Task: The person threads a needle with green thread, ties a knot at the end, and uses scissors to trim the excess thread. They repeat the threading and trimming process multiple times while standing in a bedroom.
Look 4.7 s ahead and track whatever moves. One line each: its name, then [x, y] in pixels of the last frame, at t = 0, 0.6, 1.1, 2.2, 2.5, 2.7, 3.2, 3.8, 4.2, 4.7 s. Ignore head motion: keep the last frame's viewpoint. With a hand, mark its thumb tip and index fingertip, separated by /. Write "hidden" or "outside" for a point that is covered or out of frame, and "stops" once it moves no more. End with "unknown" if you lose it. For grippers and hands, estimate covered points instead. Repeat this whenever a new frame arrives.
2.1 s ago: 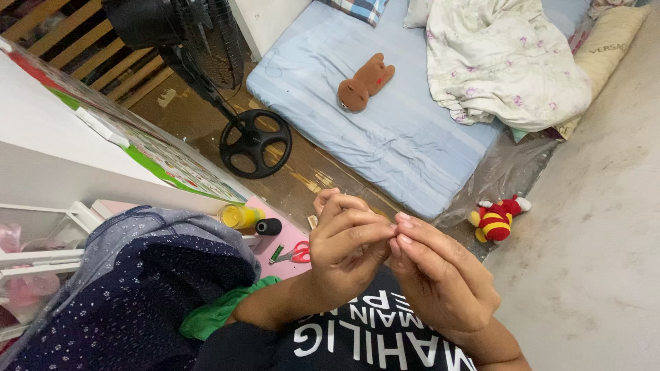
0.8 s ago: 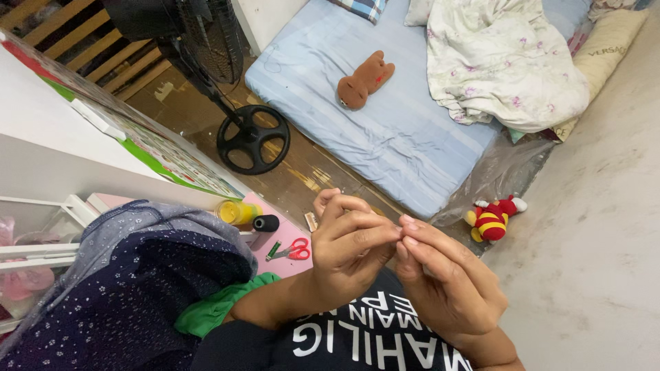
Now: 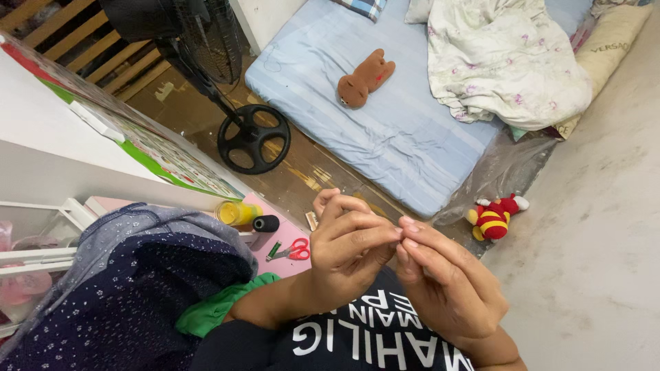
red-handled scissors: [293, 250] [293, 250] [293, 250] [293, 250] [293, 250] [243, 224] [229, 233] [221, 211] [235, 203] [224, 213]
left hand: [403, 243]/[399, 232] [398, 243]/[398, 231] [398, 242]/[397, 233] [318, 203]/[323, 199] [269, 235]/[272, 233] [268, 246]/[269, 246] [253, 238]/[255, 240] [259, 225]/[262, 225] [258, 228]/[259, 228] [263, 228]/[265, 227]
right hand: [402, 244]/[414, 236] [397, 243]/[409, 235] [400, 232]/[410, 225] [327, 180]/[316, 186] [288, 180]/[284, 184] [288, 211]/[286, 208] [291, 220]/[277, 214] [285, 205]/[272, 203] [285, 183]/[276, 195] [285, 183]/[267, 192]

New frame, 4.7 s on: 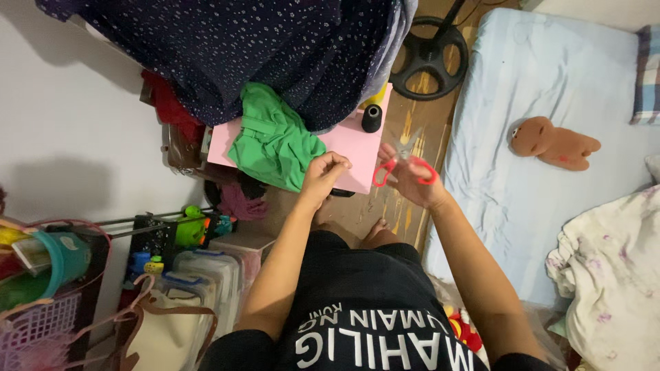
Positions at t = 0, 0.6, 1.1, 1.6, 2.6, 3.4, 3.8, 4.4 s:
red-handled scissors: [403, 163] [390, 192] [364, 215] [364, 215] [371, 137] [441, 305] stops
sewing needle: hidden hidden hidden hidden hidden [472, 246] [481, 291] hidden
green thread strand: [351, 167] [363, 171] [356, 179] [356, 178] hidden [474, 245] [482, 294] hidden
left hand: [346, 165]/[348, 166] [357, 170]/[357, 171] [349, 178]/[352, 181] [350, 175]/[353, 178] [358, 185]/[363, 184] [463, 240]/[471, 240] [473, 291]/[478, 292] [455, 350]/[461, 349]
right hand: [411, 166]/[383, 148] [380, 206]/[379, 199] [362, 235]/[351, 212] [364, 234]/[354, 206] [357, 148]/[358, 146] [482, 255]/[475, 250] [483, 302]/[484, 296] [466, 368]/outside

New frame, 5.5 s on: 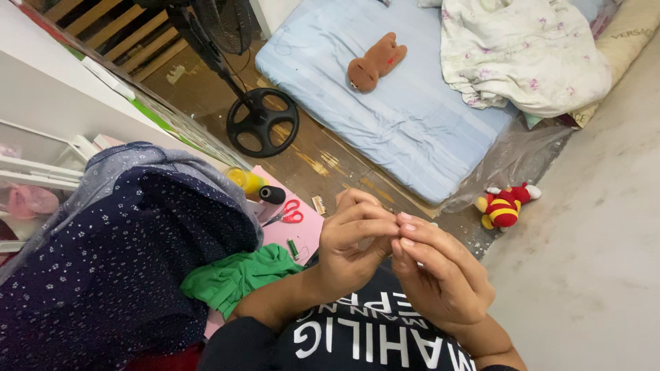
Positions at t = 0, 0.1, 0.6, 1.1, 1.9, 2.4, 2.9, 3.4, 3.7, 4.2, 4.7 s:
left hand: [404, 240]/[400, 229] [402, 241]/[398, 230] [402, 239]/[399, 230] [405, 242]/[402, 233] [402, 244]/[402, 234] [392, 223]/[386, 204] [393, 203]/[391, 193] [421, 219]/[417, 209] [425, 233]/[420, 220] stops
right hand: [395, 242]/[407, 237] [395, 243]/[408, 237] [396, 240]/[409, 237] [398, 243]/[412, 240] [405, 239]/[418, 231] [410, 211]/[411, 208] [411, 202]/[416, 196] [420, 218]/[435, 218] [421, 228]/[436, 229] [422, 238]/[435, 237] [422, 239]/[436, 240]

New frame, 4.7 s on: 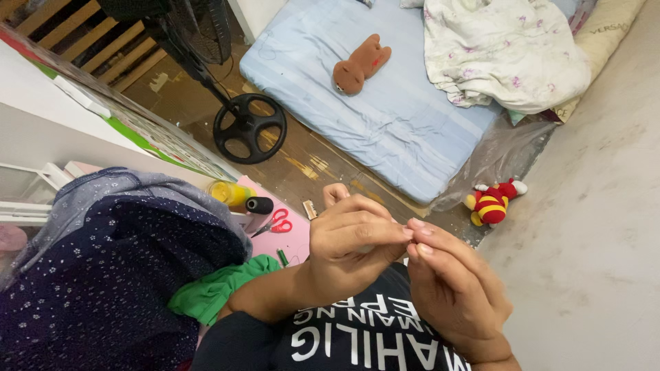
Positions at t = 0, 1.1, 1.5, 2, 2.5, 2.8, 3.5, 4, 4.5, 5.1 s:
sewing needle: hidden hidden hidden hidden hidden hidden hidden hidden [376, 197] [395, 206]
green thread strand: hidden hidden hidden hidden hidden hidden hidden hidden [373, 197] [390, 204]
left hand: [415, 243]/[409, 231] [409, 248]/[404, 239] [407, 249]/[400, 237] [409, 252]/[401, 239] [410, 251]/[402, 238] [409, 250]/[402, 238] [393, 240]/[392, 222] [378, 204]/[373, 206] [374, 196]/[370, 198] [384, 206]/[383, 197]
right hand: [410, 244]/[424, 245] [407, 247]/[420, 242] [404, 246]/[417, 241] [405, 245]/[415, 240] [407, 244]/[416, 239] [406, 244]/[417, 240] [401, 233]/[400, 228] [384, 214]/[379, 194] [379, 205]/[377, 198] [398, 212]/[403, 207]

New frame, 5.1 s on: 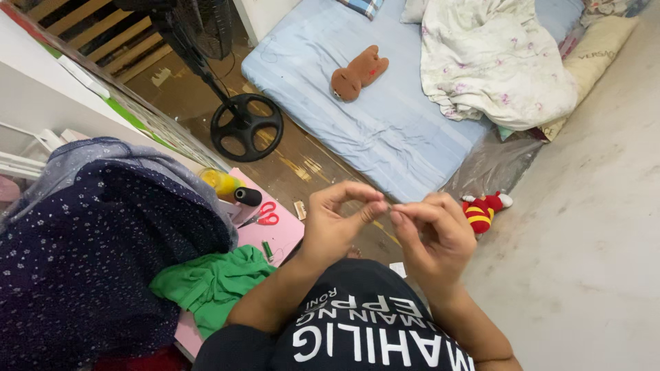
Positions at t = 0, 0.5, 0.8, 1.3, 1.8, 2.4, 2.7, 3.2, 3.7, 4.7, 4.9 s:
sewing needle: [392, 206] [413, 227] hidden hidden hidden hidden hidden hidden hidden hidden hidden
green thread strand: [388, 205] [409, 227] hidden hidden hidden hidden hidden hidden hidden hidden hidden
left hand: [382, 207]/[381, 198] [413, 234]/[409, 222] [417, 243]/[412, 232] [421, 257]/[417, 245] [421, 259]/[416, 250] [420, 257]/[416, 247] [420, 257]/[416, 247] [417, 257]/[415, 247] [416, 261]/[416, 250] stops
right hand: [395, 212]/[400, 208] [409, 228]/[423, 226] [415, 241]/[430, 238] [423, 249]/[435, 249] [421, 253]/[435, 251] [419, 254]/[434, 251] [420, 252]/[436, 249] [421, 253]/[435, 249] [422, 254]/[434, 253] [424, 253]/[435, 249] [423, 251]/[433, 248]

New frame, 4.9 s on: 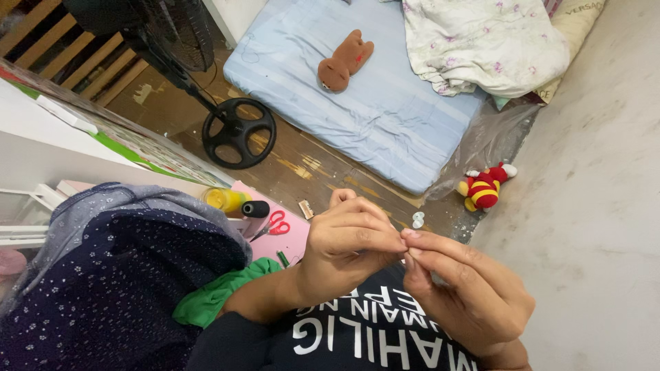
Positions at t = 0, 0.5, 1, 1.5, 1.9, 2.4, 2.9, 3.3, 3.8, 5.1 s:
sewing needle: hidden hidden hidden hidden [401, 240] [394, 223] [329, 183] [304, 168] hidden hidden
green thread strand: hidden hidden hidden hidden [403, 246] [394, 226] hidden hidden hidden hidden
left hand: [404, 259]/[401, 249] [401, 256]/[401, 249] [402, 262]/[402, 251] [402, 262]/[402, 251] [400, 256]/[400, 249] [380, 239]/[393, 227] [335, 217]/[343, 204] [256, 204]/[254, 207] [255, 252]/[252, 255] [276, 269]/[267, 271]
right hand: [410, 248]/[420, 244] [410, 246]/[421, 243] [412, 250]/[423, 248] [412, 251]/[423, 248] [404, 255]/[418, 244] [404, 233]/[406, 228] [375, 169]/[372, 176] [303, 168]/[306, 177] [246, 198]/[248, 205] [181, 247]/[189, 250]

